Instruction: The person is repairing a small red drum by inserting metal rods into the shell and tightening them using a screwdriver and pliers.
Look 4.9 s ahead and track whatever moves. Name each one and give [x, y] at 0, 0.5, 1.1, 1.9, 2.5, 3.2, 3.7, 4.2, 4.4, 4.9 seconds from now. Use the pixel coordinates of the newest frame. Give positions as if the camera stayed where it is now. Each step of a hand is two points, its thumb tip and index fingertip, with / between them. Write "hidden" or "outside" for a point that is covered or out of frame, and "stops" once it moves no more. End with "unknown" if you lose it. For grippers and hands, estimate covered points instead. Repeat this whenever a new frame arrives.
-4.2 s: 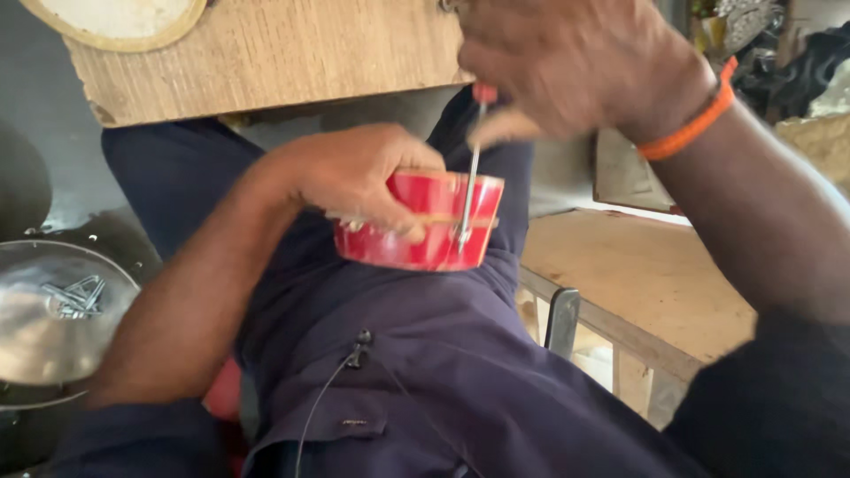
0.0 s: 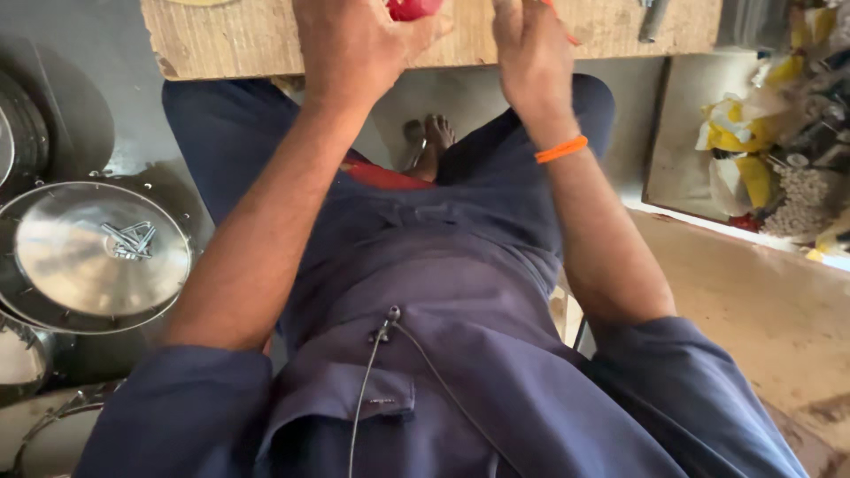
red-handled screwdriver: [546, 4] [497, 31] outside outside outside outside stops
right hand: [505, 7]/[508, 14] [491, 10]/[486, 53] outside/[464, 18] outside outside outside outside outside outside outside

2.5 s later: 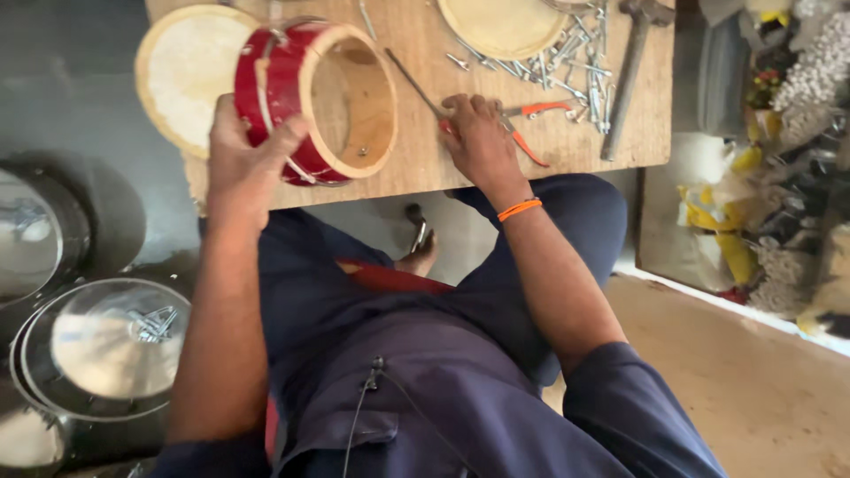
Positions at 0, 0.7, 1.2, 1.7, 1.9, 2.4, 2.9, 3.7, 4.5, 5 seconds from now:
red drum shell: [316, 102] [356, 130] [350, 136] [369, 142] [370, 140] [372, 139] [360, 137] [362, 139] [360, 134] [352, 123]
red-handled screwdriver: [428, 104] [423, 166] stops
short metal bolt: hidden [444, 73] [464, 74] [418, 166] [410, 167] [396, 154] [394, 154] [392, 155] [400, 138] [393, 127]
left hand: [302, 119]/[275, 94] [322, 100]/[334, 97] [338, 155]/[362, 146] [356, 144]/[384, 157] [358, 131]/[382, 146] [365, 129]/[388, 142] [372, 133]/[390, 147] [363, 131]/[384, 143] [358, 120]/[379, 132] [351, 110]/[371, 124]
right hand: [453, 130]/[455, 106] [447, 84]/[448, 62] [474, 88]/[470, 80] [432, 168]/[424, 155] [424, 168]/[416, 158] [410, 160]/[403, 151] [400, 153]/[404, 150] [407, 160]/[408, 151] [426, 257]/[449, 241] [440, 270]/[451, 253]

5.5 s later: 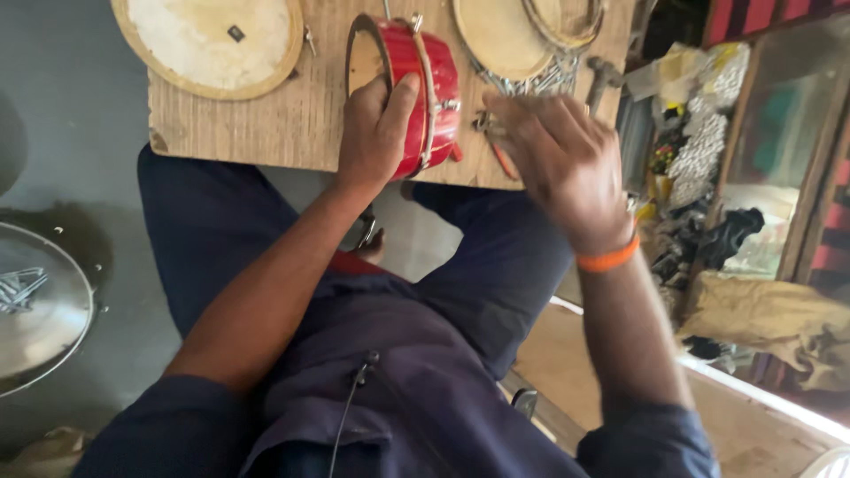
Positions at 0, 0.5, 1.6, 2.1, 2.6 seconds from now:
short metal bolt: [449, 105] [440, 108] [452, 122] [471, 128] [457, 122]
left hand: [408, 78]/[418, 97] [409, 80]/[419, 97] [431, 94]/[430, 110] [445, 94]/[435, 117] [441, 92]/[430, 115]
right hand: [495, 140]/[499, 115] [462, 104]/[467, 97] [465, 136]/[484, 124] [469, 139]/[491, 112] [461, 115]/[481, 136]

